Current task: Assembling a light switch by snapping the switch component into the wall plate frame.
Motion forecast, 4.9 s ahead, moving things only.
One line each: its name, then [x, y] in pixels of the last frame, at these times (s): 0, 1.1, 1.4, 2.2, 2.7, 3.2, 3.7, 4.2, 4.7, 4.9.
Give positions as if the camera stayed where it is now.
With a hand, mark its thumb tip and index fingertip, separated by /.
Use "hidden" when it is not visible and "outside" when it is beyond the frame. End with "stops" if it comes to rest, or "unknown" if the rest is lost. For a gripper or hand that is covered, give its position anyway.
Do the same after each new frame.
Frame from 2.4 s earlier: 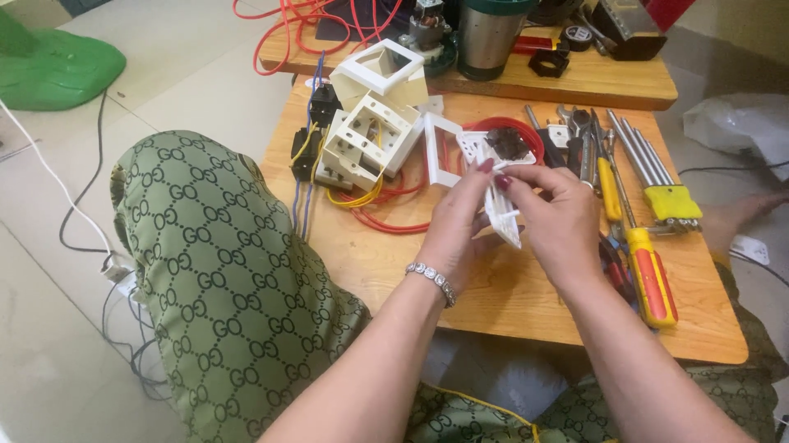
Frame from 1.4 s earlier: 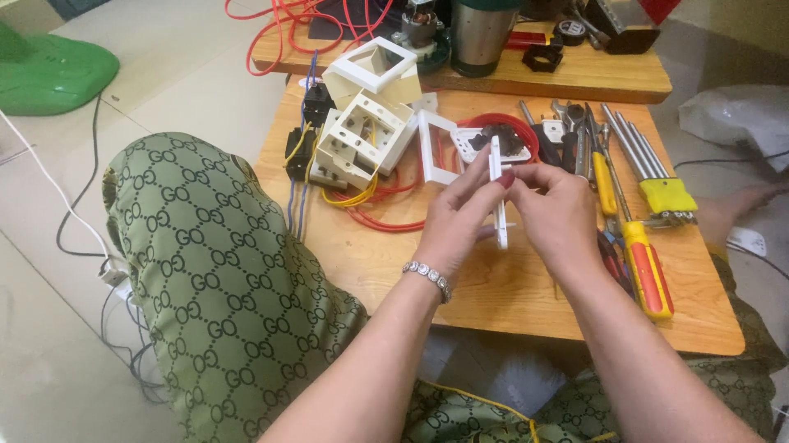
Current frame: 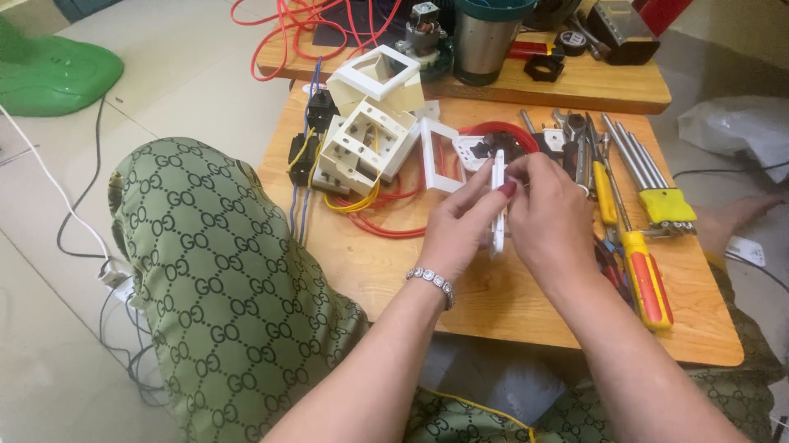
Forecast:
white wall plate frame with small rectangular opening: [499, 203] [478, 207] [489, 214] [486, 209] [466, 191] [464, 190] [478, 188] [482, 187] [486, 199] [501, 205]
left hand: [512, 187]/[491, 163] [473, 168]/[477, 179] [479, 171]/[496, 181] [457, 158]/[497, 180] [436, 160]/[458, 162] [435, 159]/[455, 168] [443, 149]/[476, 154] [450, 148]/[477, 157] [460, 164]/[482, 173] [484, 166]/[501, 177]
right hand: [518, 186]/[510, 177] [493, 201]/[483, 184] [505, 191]/[497, 178] [500, 205]/[488, 197] [493, 213]/[489, 209] [477, 211]/[475, 203] [485, 197]/[482, 188] [518, 172]/[512, 170] [492, 183]/[484, 181] [521, 157]/[521, 151]

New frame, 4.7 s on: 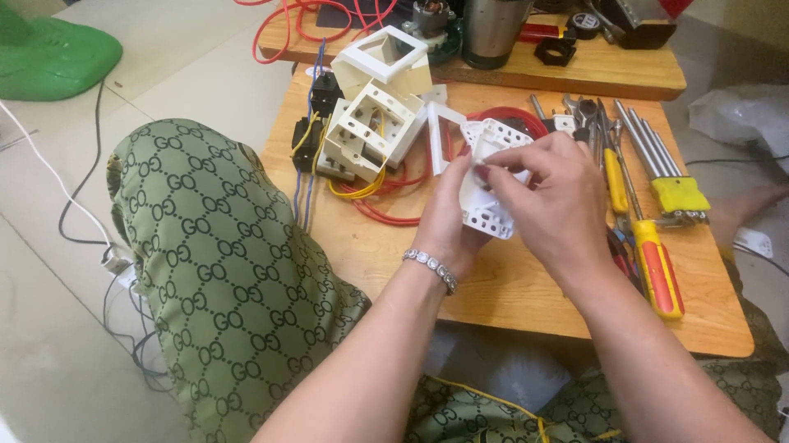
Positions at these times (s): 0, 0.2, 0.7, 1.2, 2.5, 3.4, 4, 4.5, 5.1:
white wall plate frame with small rectangular opening: [492, 185] [508, 190] [518, 204] [511, 198] [460, 161] [451, 160] [472, 174] [476, 183] [508, 196]
left hand: [465, 148]/[487, 158] [490, 150]/[507, 163] [502, 174]/[529, 179] [488, 173]/[521, 170] [445, 132]/[446, 135] [422, 139]/[435, 140] [465, 145]/[476, 168] [486, 176]/[491, 199] [478, 154]/[532, 178]
right hand: [499, 167]/[491, 165] [529, 141]/[529, 134] [541, 141]/[541, 142] [547, 151]/[548, 148] [482, 205]/[481, 194] [454, 208]/[453, 196] [475, 186]/[476, 169] [473, 187]/[473, 175] [541, 144]/[540, 134]

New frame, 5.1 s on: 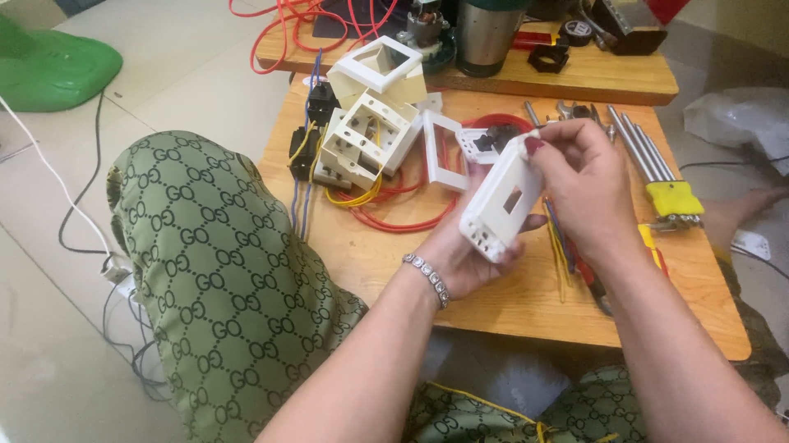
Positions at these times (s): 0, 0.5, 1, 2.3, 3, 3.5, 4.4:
left hand: [474, 159]/[528, 182] [476, 152]/[524, 161] [478, 144]/[516, 166] [482, 150]/[503, 177] [480, 148]/[506, 175] [491, 156]/[514, 178] [461, 154]/[516, 149]
right hand: [536, 149]/[535, 139] [535, 162]/[534, 157] [527, 157]/[526, 152] [520, 163]/[514, 155] [523, 164]/[521, 155] [526, 151]/[522, 149] [539, 145]/[535, 141]

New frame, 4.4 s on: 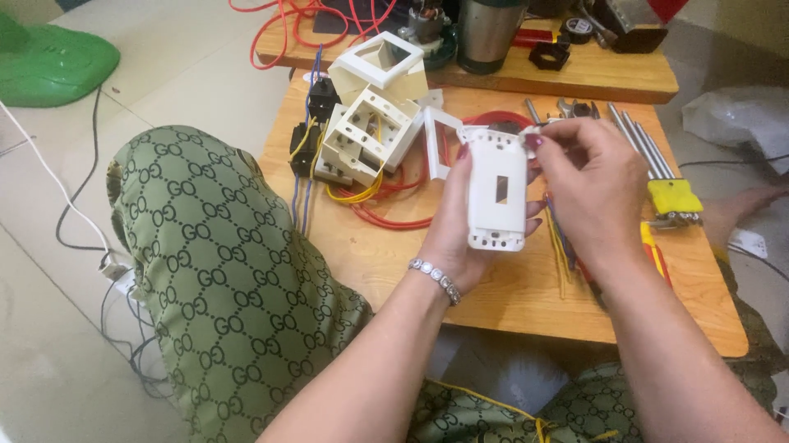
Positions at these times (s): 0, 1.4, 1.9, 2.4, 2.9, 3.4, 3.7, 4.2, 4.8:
white wall plate frame with small rectangular opening: [498, 191] [446, 180] [445, 174] [451, 172] [445, 169] [451, 168] [475, 197] [482, 205] [443, 182]
left hand: [464, 151]/[518, 146] [401, 144]/[454, 143] [404, 141]/[455, 140] [407, 134]/[467, 135] [406, 135]/[459, 140] [406, 143]/[458, 142] [458, 154]/[479, 163] [471, 168]/[472, 159] [403, 143]/[452, 146]
right hand: [542, 142]/[538, 138] [490, 216]/[491, 211] [473, 221]/[478, 215] [466, 217]/[464, 212] [460, 216]/[461, 211] [456, 212]/[454, 205] [474, 168]/[479, 163] [487, 168]/[488, 162] [471, 227]/[472, 220]

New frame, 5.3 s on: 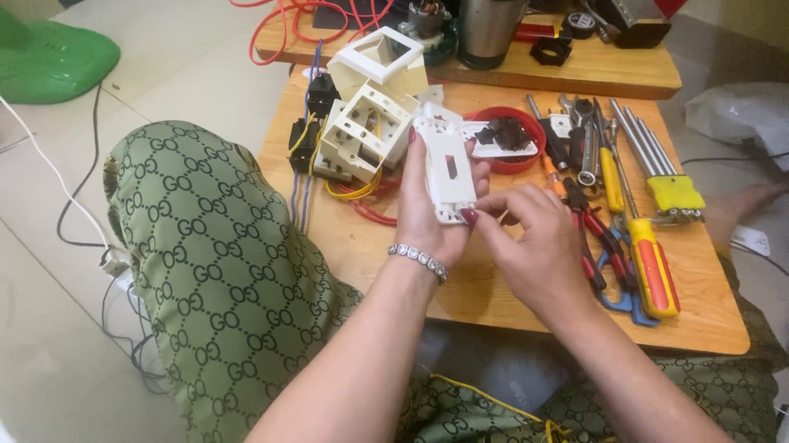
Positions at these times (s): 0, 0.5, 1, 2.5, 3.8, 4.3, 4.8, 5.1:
white wall plate frame with small rectangular opening: [448, 167] [452, 166] [442, 163] [455, 168] [440, 181] [445, 195] [454, 194] [478, 192]
left hand: [406, 128]/[459, 134] [430, 126]/[446, 128] [401, 129]/[449, 128] [430, 130]/[458, 133] [398, 144]/[438, 150] [401, 173]/[437, 162] [416, 170]/[456, 162] [448, 163]/[472, 158]
right hand: [474, 216]/[477, 213] [464, 215]/[464, 221] [471, 206]/[479, 203] [495, 218]/[497, 216] [493, 216]/[493, 215] [496, 213]/[499, 207] [513, 214]/[516, 208] [519, 209]/[518, 207]

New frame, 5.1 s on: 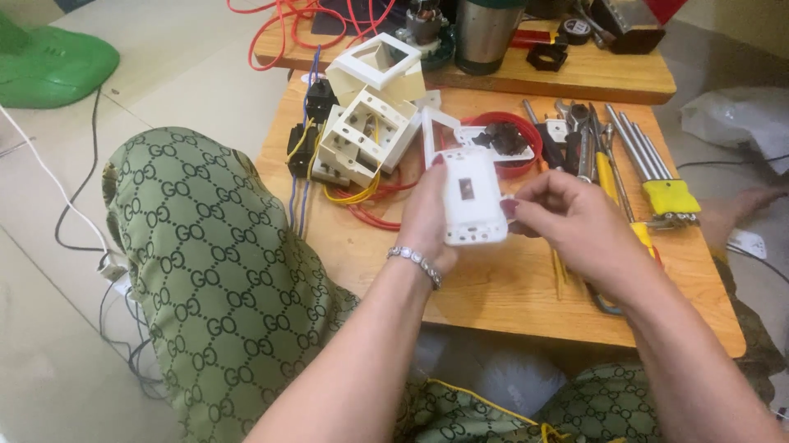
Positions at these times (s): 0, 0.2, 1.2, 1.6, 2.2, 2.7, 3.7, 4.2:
white wall plate frame with small rectangular opening: [472, 196] [482, 207] [500, 227] [505, 228] [509, 230] [495, 219] [497, 224] [502, 214]
left hand: [442, 167]/[466, 162] [461, 168]/[487, 169] [496, 179]/[510, 206] [492, 180]/[514, 199] [495, 182]/[508, 196] [490, 174]/[510, 195] [494, 175]/[511, 203] [496, 167]/[501, 178]
right hand: [513, 212]/[511, 210] [518, 205]/[519, 202] [533, 190]/[530, 179] [528, 182]/[528, 178] [521, 176]/[518, 174] [524, 183]/[509, 173] [521, 187]/[509, 170] [526, 178]/[523, 173]

